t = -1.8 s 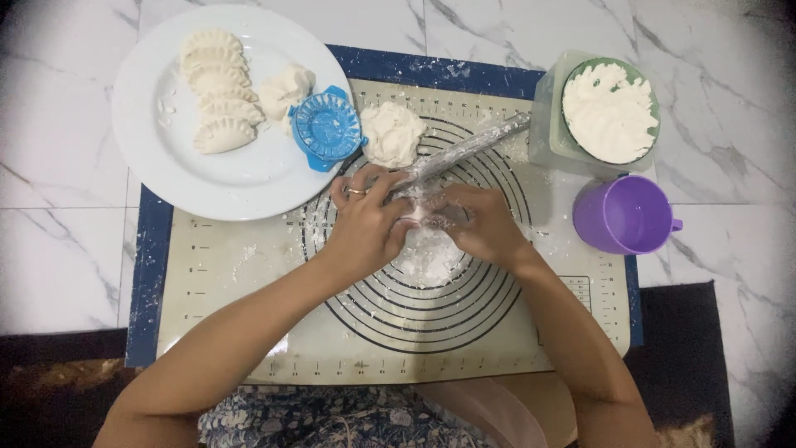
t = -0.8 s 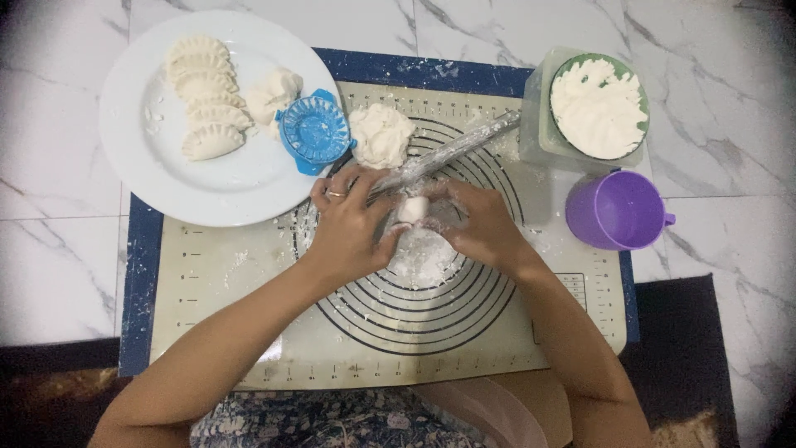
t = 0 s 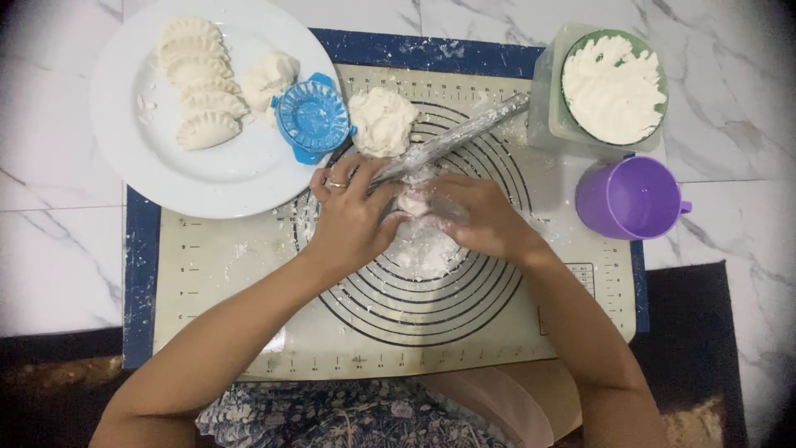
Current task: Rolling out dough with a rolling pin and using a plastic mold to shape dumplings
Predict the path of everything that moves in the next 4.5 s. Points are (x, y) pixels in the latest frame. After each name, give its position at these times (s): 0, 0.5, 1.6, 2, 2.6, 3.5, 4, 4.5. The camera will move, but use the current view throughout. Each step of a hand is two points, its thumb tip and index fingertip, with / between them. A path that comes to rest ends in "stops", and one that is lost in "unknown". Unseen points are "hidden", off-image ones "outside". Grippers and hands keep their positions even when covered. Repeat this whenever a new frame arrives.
left hand: (408, 215)/(402, 190) (410, 223)/(401, 196) (414, 224)/(407, 200) (417, 231)/(404, 215) (408, 223)/(401, 204) (400, 216)/(398, 204) (400, 225)/(401, 201) (403, 225)/(402, 207)

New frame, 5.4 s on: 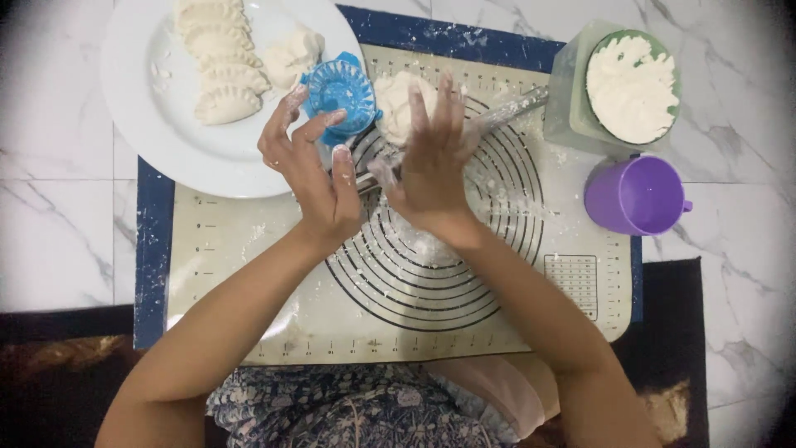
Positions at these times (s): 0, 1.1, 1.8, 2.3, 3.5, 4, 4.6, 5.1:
metal rolling pin: (455, 138) (452, 138) (448, 192) (442, 178) (439, 184) (434, 201) (432, 222) (435, 203)
left hand: (346, 148)/(340, 108) (410, 161)/(406, 134) (454, 171)/(423, 104) (457, 181)/(430, 97) (453, 177)/(414, 95) (446, 206)/(410, 122) (436, 226)/(404, 149) (446, 196)/(408, 117)
right hand: (369, 156)/(416, 91) (489, 147)/(475, 119) (484, 213)/(481, 192) (467, 179)/(492, 129) (474, 166)/(506, 119) (474, 206)/(496, 149) (472, 235)/(493, 176) (475, 195)/(494, 142)

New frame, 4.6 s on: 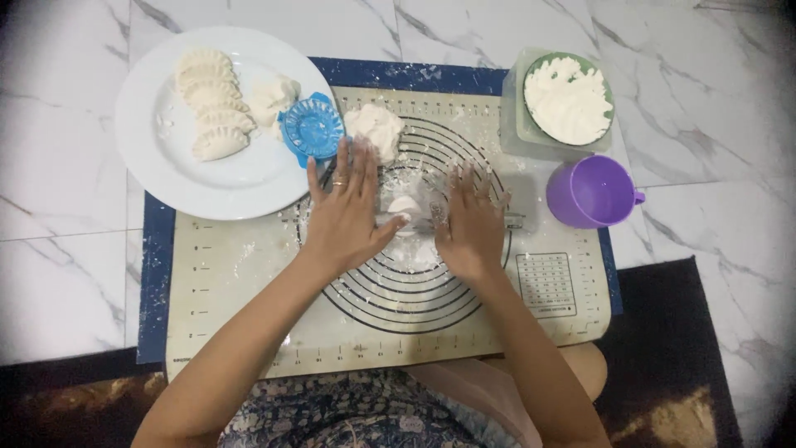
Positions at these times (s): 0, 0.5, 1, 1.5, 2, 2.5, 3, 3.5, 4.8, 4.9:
metal rolling pin: (410, 223) (411, 205) (413, 205) (412, 210) (410, 205) (411, 218) (405, 195) (411, 215) stops
left hand: (407, 217)/(373, 155) (412, 190)/(372, 129) (416, 190)/(370, 128) (416, 202)/(374, 144) (418, 195)/(377, 131) (423, 217)/(374, 156) (417, 194)/(381, 123) (423, 216)/(374, 153) (424, 228)/(381, 163) (424, 231)/(381, 166)
right hand: (444, 226)/(455, 172) (441, 190)/(452, 143) (432, 179)/(451, 143) (432, 191)/(446, 163) (428, 179)/(443, 142) (438, 223)/(447, 168) (426, 178)/(439, 129) (433, 211)/(449, 163) (432, 223)/(446, 166) (436, 231)/(444, 171)

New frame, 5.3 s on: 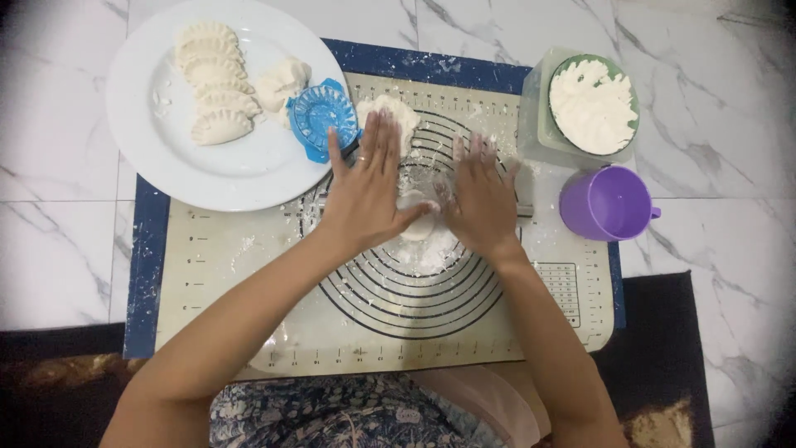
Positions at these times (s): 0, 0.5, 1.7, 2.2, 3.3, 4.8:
left hand: (436, 202)/(395, 130) (435, 211)/(395, 135) (436, 210)/(397, 131) (443, 240)/(400, 160) (445, 243)/(400, 165) (440, 209)/(404, 135)
right hand: (438, 187)/(456, 139) (451, 211)/(460, 151) (434, 192)/(459, 143) (448, 227)/(459, 181) (448, 233)/(458, 175) (456, 203)/(463, 151)

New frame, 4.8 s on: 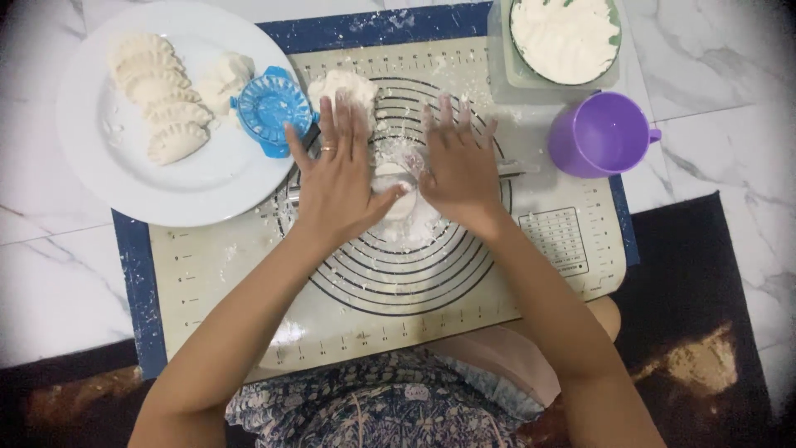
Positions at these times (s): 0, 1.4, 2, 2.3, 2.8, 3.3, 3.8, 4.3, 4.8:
metal rolling pin: (404, 182) (405, 183) (419, 183) (460, 115) (458, 102) (462, 97) stops
left hand: (408, 185)/(358, 113) (412, 185)/(355, 113) (334, 183)/(300, 130) (400, 219)/(389, 158) (400, 219)/(388, 163) (410, 211)/(380, 155) (401, 218)/(377, 157) (401, 215)/(380, 157) (401, 212)/(382, 172)
right hand: (429, 175)/(428, 116) (412, 168)/(428, 109) (455, 217)/(449, 179) (464, 146)/(478, 128) (459, 120)/(473, 101) (490, 187)/(483, 150) (453, 168)/(450, 159) (449, 178)/(444, 172) (446, 202)/(433, 201)

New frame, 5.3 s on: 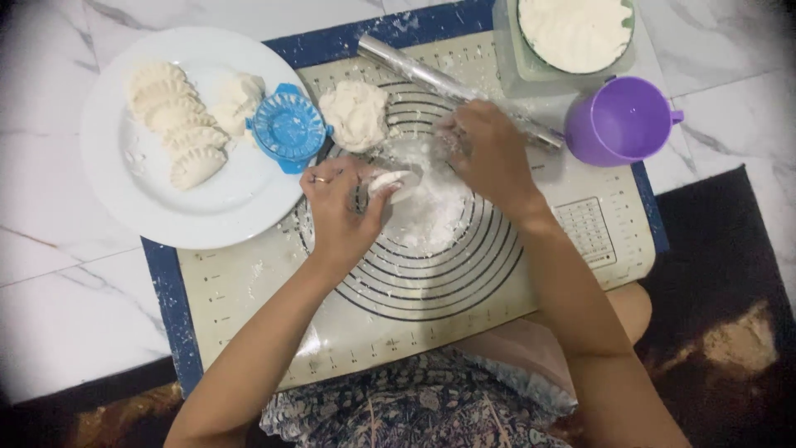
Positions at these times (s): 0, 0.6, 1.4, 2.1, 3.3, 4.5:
small piece of white dough: (391, 183) (395, 185) (407, 184) (409, 178) (368, 162) (372, 159)
blue plastic dumpling mold: (289, 128) (289, 128) (289, 128) (283, 125) (369, 160) (372, 153)
left hand: (399, 181)/(373, 187) (404, 195)/(384, 168) (396, 194)/(384, 182) (294, 132)/(241, 142) (326, 157)/(345, 147) (357, 165)/(348, 146)
right hand: (437, 136)/(442, 128) (412, 180)/(410, 181) (428, 175)/(418, 166) (421, 180)/(417, 172) (377, 165)/(378, 158) (387, 140)/(408, 131)

